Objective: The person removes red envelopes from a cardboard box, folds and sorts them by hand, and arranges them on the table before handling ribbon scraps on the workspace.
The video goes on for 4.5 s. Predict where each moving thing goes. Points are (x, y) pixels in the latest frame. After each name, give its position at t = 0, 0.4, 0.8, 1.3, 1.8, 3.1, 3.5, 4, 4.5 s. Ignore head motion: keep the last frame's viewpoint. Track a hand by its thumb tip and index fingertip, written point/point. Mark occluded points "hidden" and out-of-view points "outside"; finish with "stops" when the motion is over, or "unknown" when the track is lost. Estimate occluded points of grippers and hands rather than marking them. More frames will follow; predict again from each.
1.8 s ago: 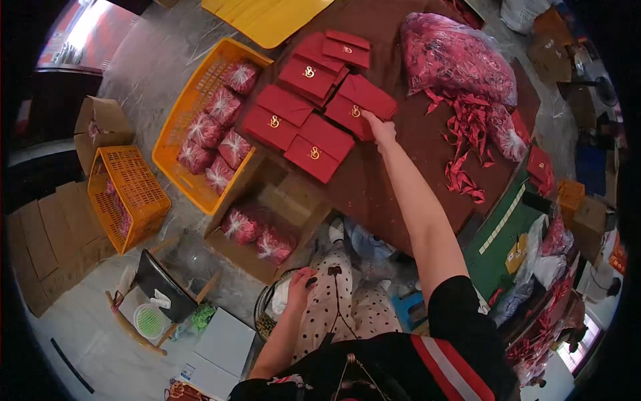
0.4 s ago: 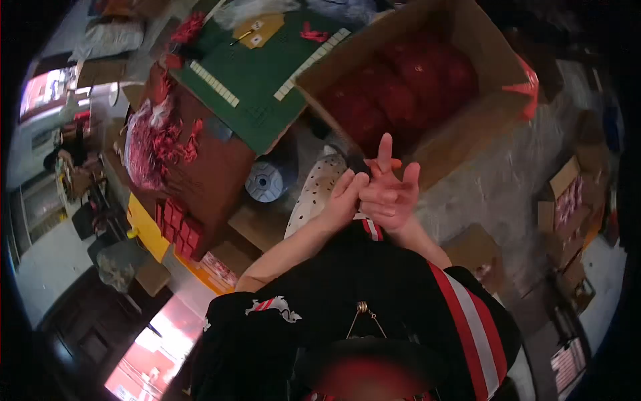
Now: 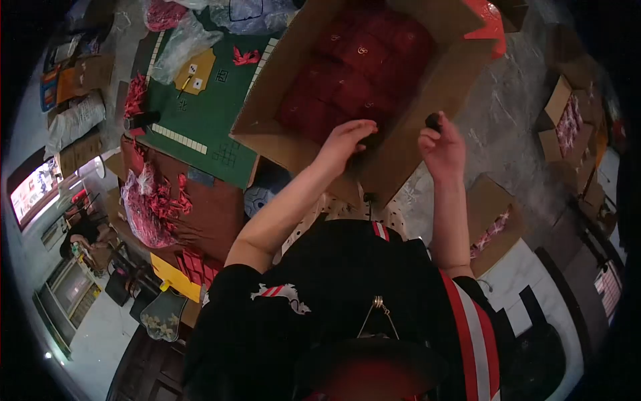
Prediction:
stack of red envelopes with gold logo: hidden hidden hidden hidden hidden (338, 90) (342, 86) (350, 81) (334, 84)
left hand: (368, 125)/(374, 123) (335, 72)/(342, 62) (328, 106)/(332, 81) (294, 108)/(305, 104) (371, 123)/(360, 126) (316, 75)/(311, 61) (325, 75)/(321, 63) (328, 79)/(323, 71) (310, 74)/(314, 62)
right hand: (445, 120)/(441, 114) (407, 65)/(401, 62) (379, 100)/(368, 103) (381, 90)/(374, 88) (368, 96)/(362, 86) (350, 102)/(352, 104) (345, 99)/(347, 99) (331, 86)/(328, 83) (343, 104)/(347, 104)

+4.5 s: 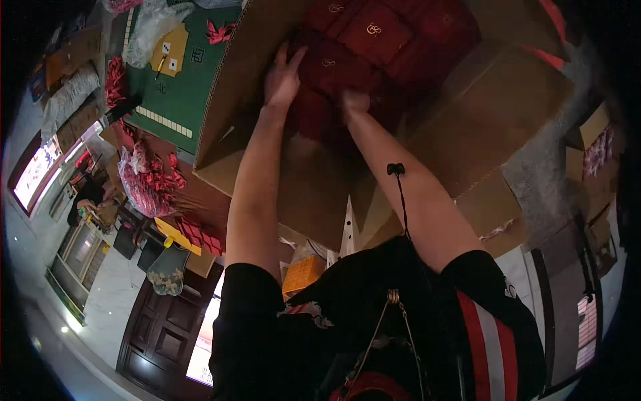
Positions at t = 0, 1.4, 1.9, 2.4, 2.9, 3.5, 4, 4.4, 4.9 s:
stack of red envelopes with gold logo: (333, 68) (335, 69) (331, 68) (337, 67) (331, 68) (319, 64) (333, 68) (330, 65) (328, 64)
left hand: (295, 64)/(301, 47) (314, 61)/(313, 45) (300, 59)/(308, 39) (330, 67)/(314, 37) (301, 56)/(315, 32) (295, 55)/(312, 31) (297, 63)/(316, 38) (296, 64)/(315, 42) (293, 67)/(310, 42)
right hand: (345, 88)/(351, 86) (333, 90)/(340, 92) (347, 84)/(352, 84) (318, 77)/(324, 73) (353, 92)/(359, 77) (329, 81)/(321, 75) (348, 84)/(367, 90) (338, 74)/(347, 83) (335, 79)/(352, 77)

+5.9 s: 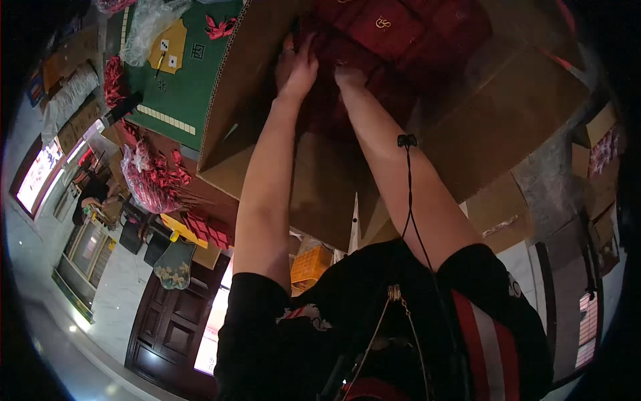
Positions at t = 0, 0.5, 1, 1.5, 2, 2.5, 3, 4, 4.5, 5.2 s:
stack of red envelopes with gold logo: (339, 54) (342, 63) (344, 63) (341, 63) (340, 60) (307, 74) (261, 310) (330, 354) (285, 326) (265, 313)
left hand: (312, 55)/(313, 33) (317, 57)/(318, 35) (319, 56)/(319, 34) (316, 58)/(317, 36) (315, 56)/(318, 34) (290, 80)/(284, 51) (276, 267)/(252, 237) (331, 341)/(298, 319) (284, 320)/(262, 303) (263, 307)/(258, 292)
right hand: (345, 73)/(362, 72) (382, 78)/(393, 83) (362, 80)/(374, 87) (352, 72)/(368, 78) (344, 70)/(361, 75) (330, 88)/(341, 83) (301, 254)/(308, 258) (315, 333)/(301, 322) (279, 307)/(273, 295) (258, 298)/(251, 288)

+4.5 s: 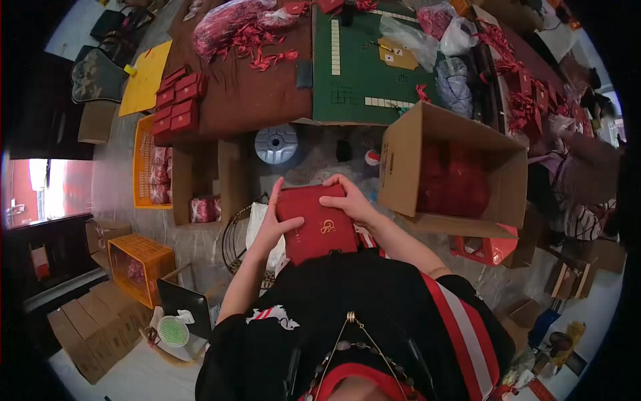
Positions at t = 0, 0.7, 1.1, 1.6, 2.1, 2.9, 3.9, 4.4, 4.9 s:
stack of red envelopes with gold logo: (317, 223) (299, 186) (318, 164) (233, 107) (189, 114) (202, 107) (209, 109) (209, 109) hidden
left hand: (303, 218)/(286, 179) (279, 184)/(270, 172) (312, 158)/(309, 153) (239, 134)/(236, 114) (197, 133)/(195, 114) (199, 164)/(197, 156) (295, 165)/(297, 154) (442, 183)/(447, 181) (430, 159)/(437, 155)
right hand: (322, 200)/(325, 187) (300, 169)/(304, 156) (327, 147)/(335, 137) (292, 100)/(280, 119) (207, 112)/(209, 114) (207, 107)/(221, 103) (323, 170)/(326, 167) (454, 199)/(454, 197) (429, 173)/(427, 175)

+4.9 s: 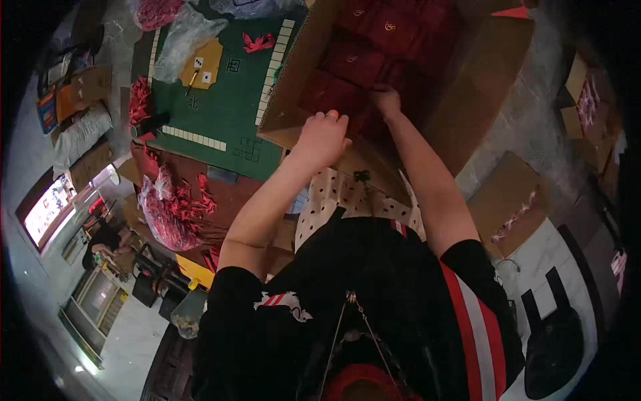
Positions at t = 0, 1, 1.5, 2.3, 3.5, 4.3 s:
bunch of flat red envelopes: hidden hidden hidden (361, 92) (316, 93) (333, 95)
left hand: (345, 141)/(344, 119) (329, 103)/(333, 100) (333, 97)/(339, 94) (349, 87)/(351, 79) (289, 100)/(284, 91) (304, 98)/(298, 86)
right hand: (370, 87)/(373, 85) (362, 89)/(369, 82) (351, 96)/(353, 87) (386, 124)/(387, 118) (374, 117)/(375, 122) (367, 92)/(371, 86)

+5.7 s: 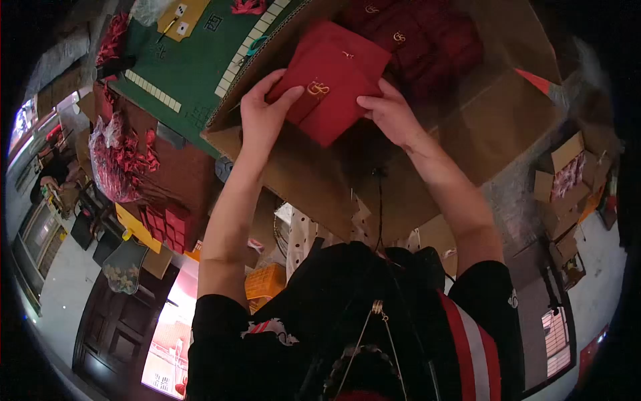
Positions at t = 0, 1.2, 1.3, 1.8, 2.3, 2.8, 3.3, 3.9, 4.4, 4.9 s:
bunch of flat red envelopes: (329, 84) (255, 171) (236, 200) (248, 216) (276, 200) (274, 200) (273, 197) (276, 196) (271, 171) (269, 146)
left hand: (304, 89)/(291, 69) (232, 188)/(231, 153) (217, 199)/(220, 176) (225, 199)/(226, 190) (246, 206)/(248, 168) (252, 210)/(256, 170) (251, 209)/(260, 168) (250, 207)/(256, 167) (253, 195)/(251, 151) (243, 166)/(241, 123)
right hand: (363, 96)/(358, 75) (419, 84)/(416, 74) (393, 92)/(389, 79) (367, 108)/(359, 98) (323, 101)/(319, 94) (328, 93)/(316, 84) (322, 101)/(314, 94) (315, 74)/(306, 66) (339, 74)/(335, 45) (284, 106)/(241, 91)

